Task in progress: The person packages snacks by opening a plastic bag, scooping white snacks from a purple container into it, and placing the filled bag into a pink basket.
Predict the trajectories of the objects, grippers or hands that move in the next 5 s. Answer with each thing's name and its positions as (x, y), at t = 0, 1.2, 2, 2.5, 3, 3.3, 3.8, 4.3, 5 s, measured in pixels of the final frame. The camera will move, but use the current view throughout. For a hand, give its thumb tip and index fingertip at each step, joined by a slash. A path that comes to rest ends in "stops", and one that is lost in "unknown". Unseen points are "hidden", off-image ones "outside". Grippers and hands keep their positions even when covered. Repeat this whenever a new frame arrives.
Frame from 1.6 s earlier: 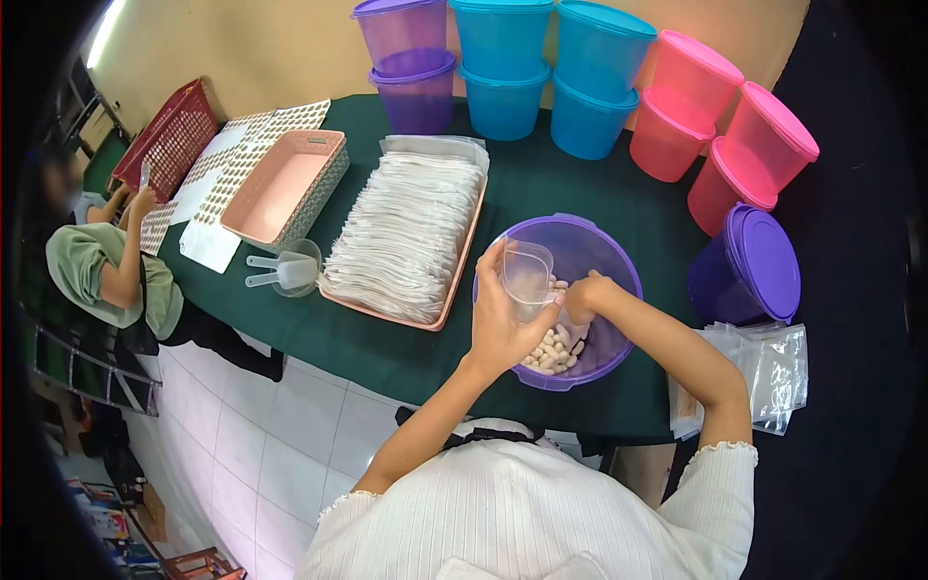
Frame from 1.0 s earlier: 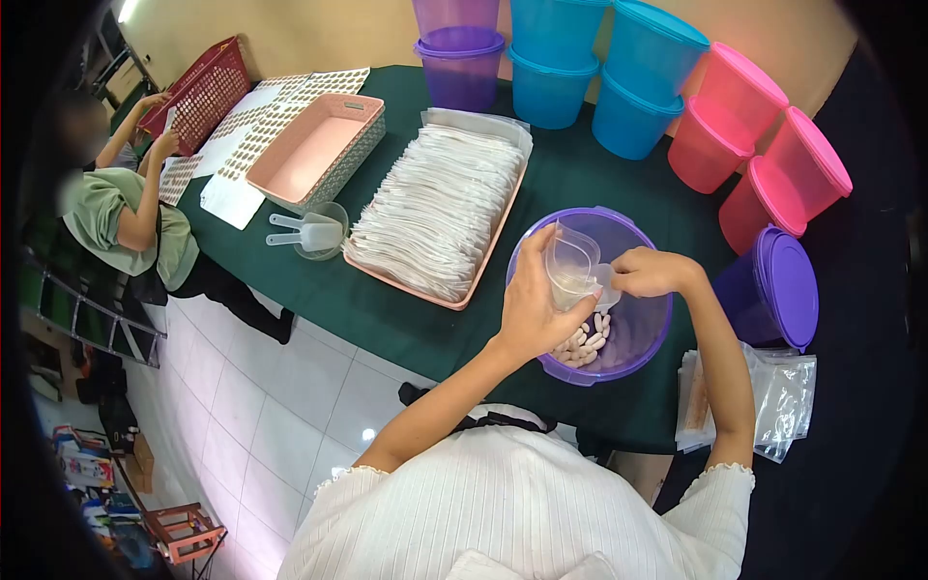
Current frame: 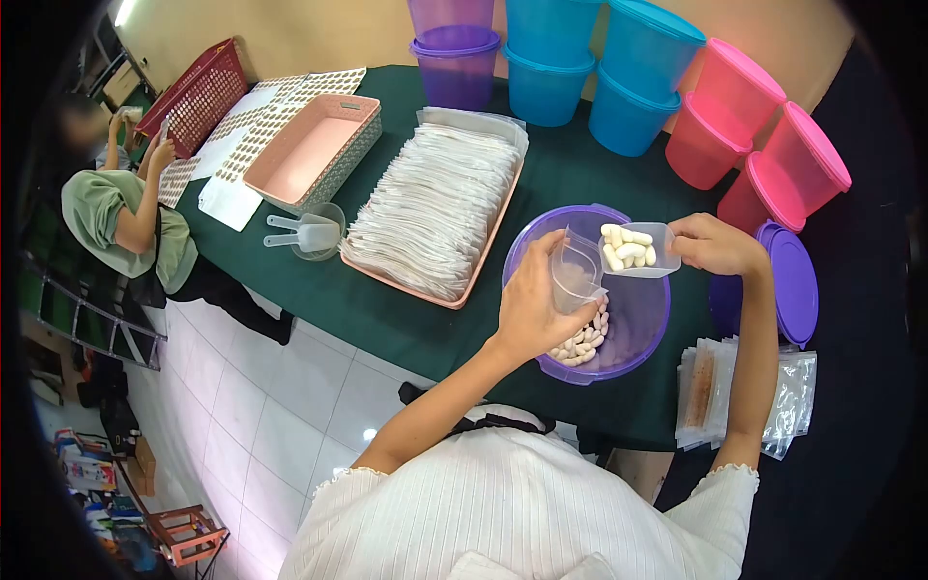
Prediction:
clear plastic zip bag: (576, 273) (581, 275) (494, 347) (493, 349) (394, 361) (352, 368) (320, 389) (305, 373) (263, 261)
translucent plastic scoop: (642, 249) (650, 231) (582, 293) stops
left hand: (597, 298)/(559, 232) (600, 303)/(566, 228) (423, 297)/(478, 275) (421, 329)/(438, 307) (288, 353)/(298, 339) (247, 349)/(256, 339) (223, 372)/(226, 367) (219, 354)/(223, 349) (186, 222)/(189, 223)
right hand: (673, 249)/(678, 259) (687, 223)/(708, 231) (607, 293)/(608, 275) (466, 327)/(452, 308) (311, 335)/(307, 331) (268, 337)/(265, 335) (228, 367)/(225, 358) (217, 352)/(219, 348) (184, 212)/(187, 209)

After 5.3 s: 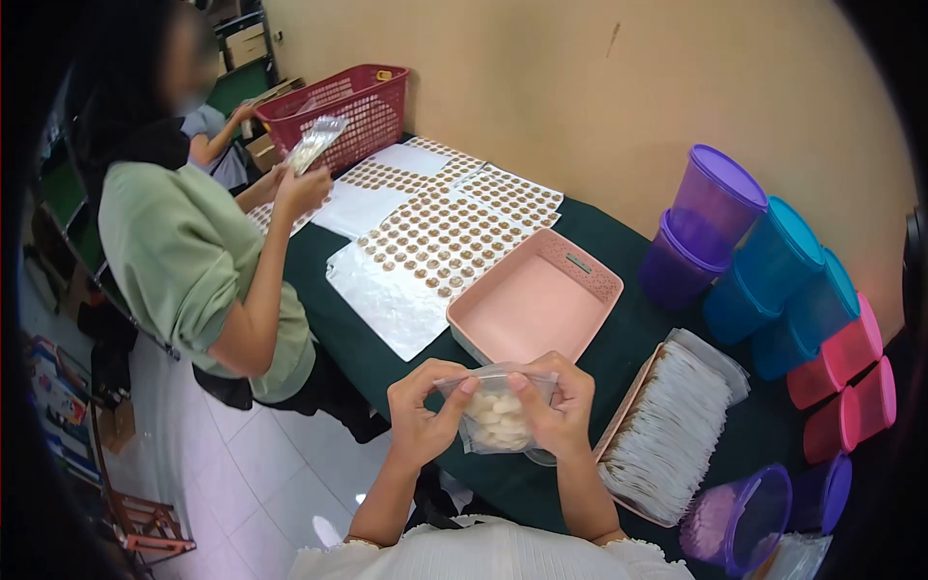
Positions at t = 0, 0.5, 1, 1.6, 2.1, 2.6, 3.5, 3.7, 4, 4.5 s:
clear plastic zip bag: (497, 409) (503, 366) (521, 355) (526, 342) (552, 315) stops
clear plastic zip bag: hidden hidden hidden hidden hidden hidden (643, 514) (653, 511) (659, 514) (719, 529)
left hand: (471, 379)/(467, 377) (476, 310)/(474, 307) (511, 307)/(511, 300) (491, 313)/(501, 298) (532, 424)/(546, 422) (595, 534)/(608, 525) (633, 508)/(635, 505) (652, 509)/(655, 499) (651, 520)/(661, 507) (692, 523)/(679, 467)
right hand: (510, 378)/(514, 378) (541, 330)/(546, 340) (551, 347)/(553, 347) (540, 364)/(561, 346) (601, 487)/(613, 478) (654, 528)/(667, 528) (661, 530)/(668, 529) (668, 523)/(672, 522) (680, 521)/(682, 516) (764, 525)/(772, 519)

